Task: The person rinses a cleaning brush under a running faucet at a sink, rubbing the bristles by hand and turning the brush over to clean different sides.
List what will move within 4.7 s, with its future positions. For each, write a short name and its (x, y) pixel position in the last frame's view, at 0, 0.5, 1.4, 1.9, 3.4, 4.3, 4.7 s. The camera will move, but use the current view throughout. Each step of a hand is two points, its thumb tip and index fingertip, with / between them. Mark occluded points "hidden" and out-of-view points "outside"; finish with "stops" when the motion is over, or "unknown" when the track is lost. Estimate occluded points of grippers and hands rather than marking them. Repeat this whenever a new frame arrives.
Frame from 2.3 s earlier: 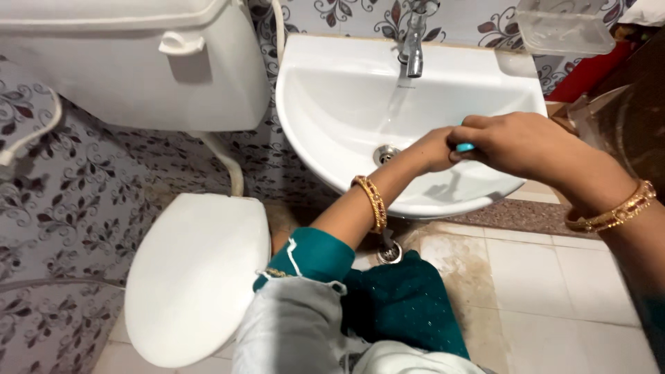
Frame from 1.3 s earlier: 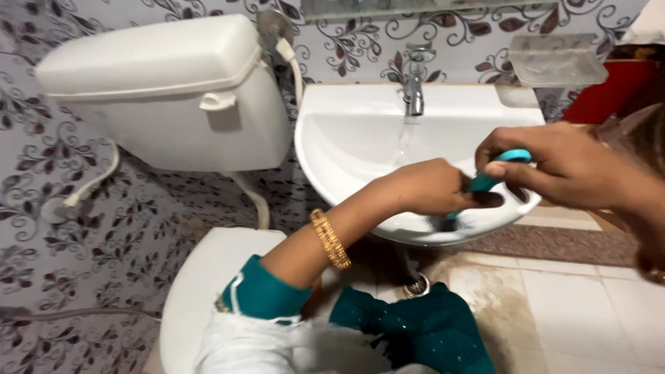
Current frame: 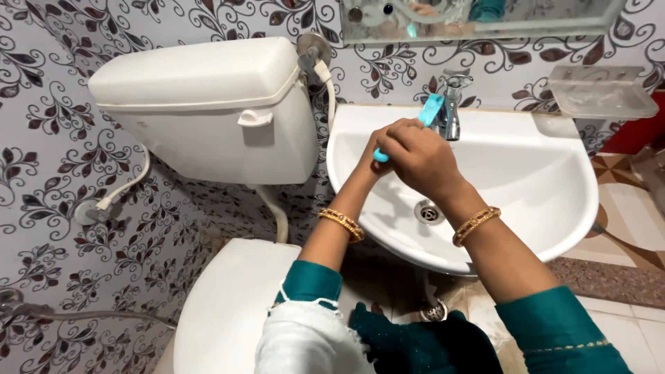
turquoise cleaning brush: (408, 129) (374, 128) (411, 132) (416, 128) (470, 150) (493, 110) (506, 115)
left hand: (414, 141)/(420, 124) (378, 145)/(372, 116) (409, 147)/(416, 125) (403, 148)/(407, 121) (451, 176)/(452, 162) (461, 138)/(466, 118) (485, 153)/(490, 115)
right hand: (385, 154)/(383, 141) (383, 140)/(379, 124) (388, 160)/(383, 146) (400, 165)/(388, 151) (425, 156)/(432, 145) (471, 122)/(483, 106) (499, 125)/(505, 112)

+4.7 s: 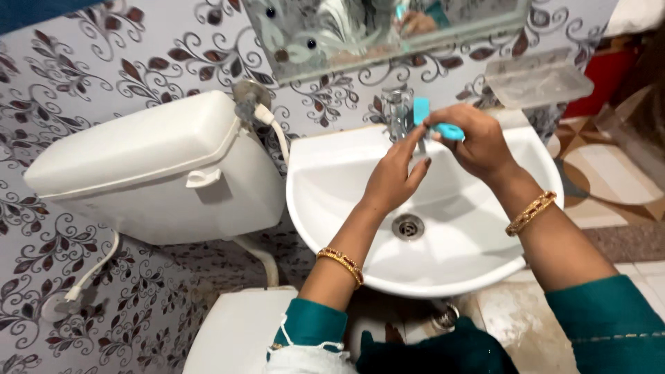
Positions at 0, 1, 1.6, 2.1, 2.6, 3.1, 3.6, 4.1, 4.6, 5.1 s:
turquoise cleaning brush: (433, 123) (462, 117) (479, 120) (456, 122) (468, 101) (420, 128) (428, 140) (389, 143) (357, 125) (365, 126)
left hand: (428, 159)/(422, 122) (442, 175)/(425, 111) (450, 179)/(433, 114) (444, 178)/(427, 117) (438, 168)/(418, 113) (417, 161)/(409, 118) (430, 164)/(422, 115) (395, 148)/(393, 120) (366, 132)/(349, 106) (376, 133)/(370, 117)
right hand: (429, 133)/(432, 119) (437, 142)/(438, 126) (462, 126)/(455, 123) (458, 120)/(464, 113) (495, 85)/(493, 88) (420, 140)/(416, 124) (423, 145)/(427, 136) (399, 155)/(397, 141) (351, 134)/(349, 127) (365, 132)/(366, 128)

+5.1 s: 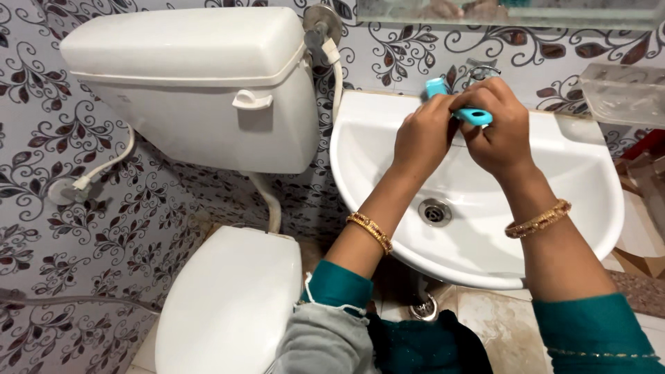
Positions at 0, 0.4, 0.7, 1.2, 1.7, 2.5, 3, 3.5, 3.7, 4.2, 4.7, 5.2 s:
turquoise cleaning brush: (455, 107) (438, 101) (415, 111) (396, 129) (444, 201) outside (633, 227) (557, 233) (546, 234) (461, 252) (453, 201) (422, 144)
left hand: (458, 119)/(460, 100) (441, 113)/(443, 91) (425, 117)/(422, 95) (410, 131)/(402, 106) (452, 214)/(456, 176) outside (639, 235)/(635, 202) (561, 240)/(560, 223) (555, 245)/(545, 231) (461, 271)/(459, 253) (462, 205)/(450, 207) (425, 158)/(413, 168)
right hand: (458, 113)/(460, 108) (460, 109)/(454, 96) (436, 121)/(429, 106) (431, 133)/(421, 125) (502, 212)/(466, 192) outside outside/(641, 227) (592, 243)/(575, 234) (569, 240)/(558, 235) (488, 272)/(463, 254) (473, 197)/(459, 188) (443, 152)/(431, 146)

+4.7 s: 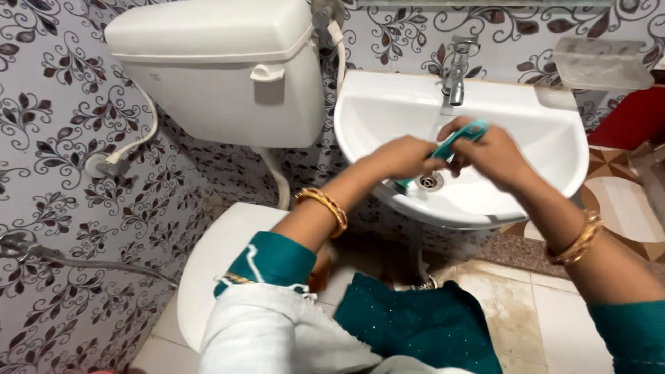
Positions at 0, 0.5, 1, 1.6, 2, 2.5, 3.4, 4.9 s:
turquoise cleaning brush: (439, 154) (411, 105) (394, 106) (416, 92) (408, 76) (417, 82) (453, 95) (498, 100)
left hand: (446, 157)/(437, 163) (414, 118)/(404, 131) (399, 119)/(388, 111) (424, 100)/(418, 97) (415, 90)/(416, 60) (415, 96)/(410, 89) (454, 99)/(451, 88) (477, 111)/(480, 75)
right hand: (455, 146)/(443, 140) (428, 108)/(418, 104) (410, 115)/(411, 104) (434, 101)/(432, 90) (429, 68)/(441, 48) (433, 73)/(443, 52) (452, 82)/(455, 58) (499, 56)/(507, 42)

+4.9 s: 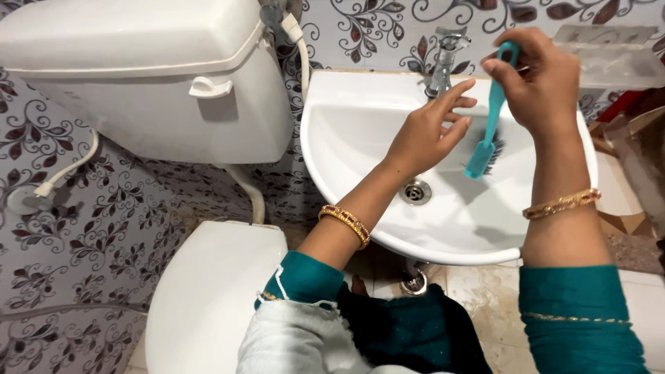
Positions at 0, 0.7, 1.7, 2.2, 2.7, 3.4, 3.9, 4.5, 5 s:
turquoise cleaning brush: (494, 112) (423, 134) (386, 102) (413, 113) (425, 134) (442, 123) (451, 129) (455, 122) (499, 132)
left hand: (467, 123)/(471, 79) (436, 128)/(429, 105) (403, 103)/(394, 79) (418, 121)/(414, 87) (425, 126)/(421, 109) (433, 121)/(433, 103) (439, 125)/(437, 105) (439, 126)/(434, 110) (466, 148)/(472, 102)
right hand: (494, 57)/(505, 40) (427, 106)/(435, 83) (418, 99)/(434, 72) (419, 97)/(434, 70) (420, 101)/(432, 74) (438, 93)/(451, 62) (435, 101)/(445, 74) (438, 92)/(451, 75) (469, 93)/(478, 74)

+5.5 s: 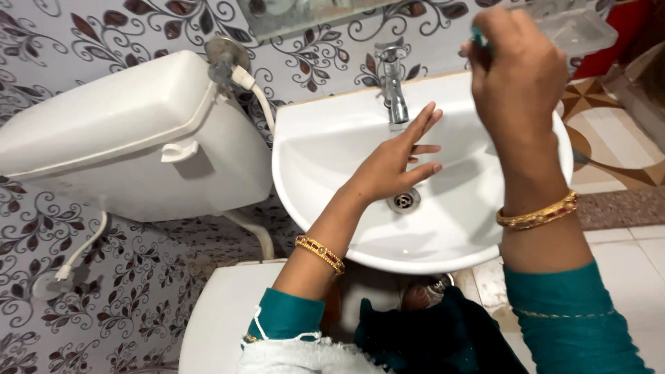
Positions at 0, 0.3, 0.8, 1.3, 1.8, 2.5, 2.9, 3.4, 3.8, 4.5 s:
turquoise cleaning brush: (482, 47) (464, 125) (403, 142) (365, 117) (341, 120) (315, 114) (334, 115) (352, 116) (367, 140) (411, 90)
left hand: (439, 169)/(431, 98) (437, 171)/(423, 103) (404, 133)/(398, 107) (371, 132)/(365, 109) (352, 127)/(350, 104) (336, 118)/(335, 102) (349, 124)/(344, 96) (368, 141)/(364, 103) (384, 147)/(377, 130) (390, 137)/(385, 115)
right hand: (465, 49)/(477, 33) (442, 75)/(453, 63) (391, 110)/(392, 90) (367, 109)/(374, 89) (364, 103)/(372, 94) (353, 130)/(330, 124) (357, 135)/(334, 125) (350, 157)/(336, 139) (367, 160)/(359, 146) (377, 126)/(375, 111)

